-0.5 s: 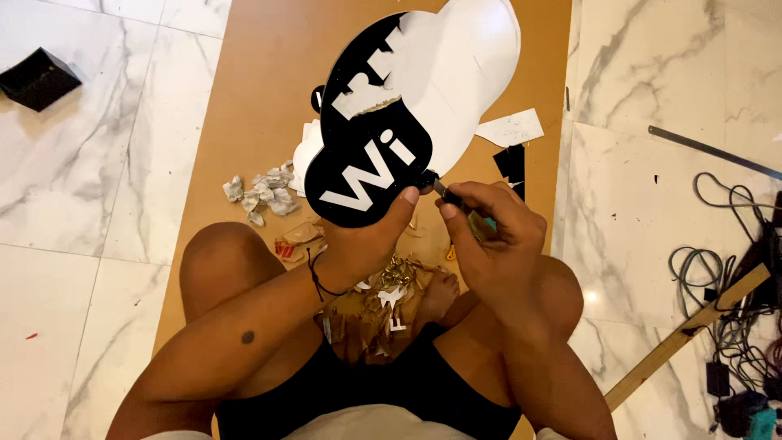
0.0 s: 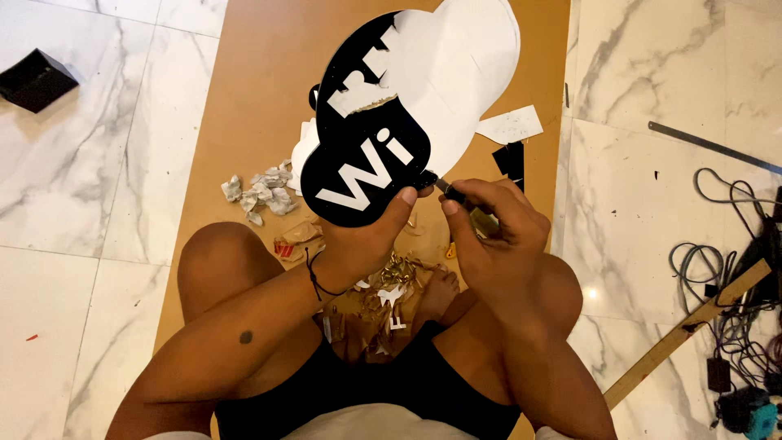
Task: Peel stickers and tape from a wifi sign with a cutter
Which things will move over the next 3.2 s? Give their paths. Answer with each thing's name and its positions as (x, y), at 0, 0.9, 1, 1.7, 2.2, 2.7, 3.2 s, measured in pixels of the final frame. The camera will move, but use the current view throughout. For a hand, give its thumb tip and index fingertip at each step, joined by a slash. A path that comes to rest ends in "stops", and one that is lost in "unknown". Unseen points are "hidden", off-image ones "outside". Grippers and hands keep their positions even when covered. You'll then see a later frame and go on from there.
large black and white wifi sign: (407, 112) (428, 129) (436, 134) (441, 140) (435, 138) (445, 171) (435, 180)
long yellow and black cutter: (472, 209) (491, 217) (493, 214) (509, 205) (582, 192) (599, 192) (588, 228)
strip of white and brown sticker paper: hidden hidden hidden (479, 179) (564, 150) (616, 156) (551, 213)
left hand: (418, 197)/(396, 166) (423, 198)/(408, 176) (428, 199)/(413, 174) (424, 195)/(416, 175) (430, 191)/(423, 189) (418, 203)/(409, 216) (408, 206)/(390, 219)
right hand: (449, 194)/(453, 187) (442, 198)/(461, 182) (443, 196)/(461, 183) (495, 179)/(490, 186) (608, 151)/(599, 154) (656, 153)/(640, 154) (640, 208)/(622, 204)

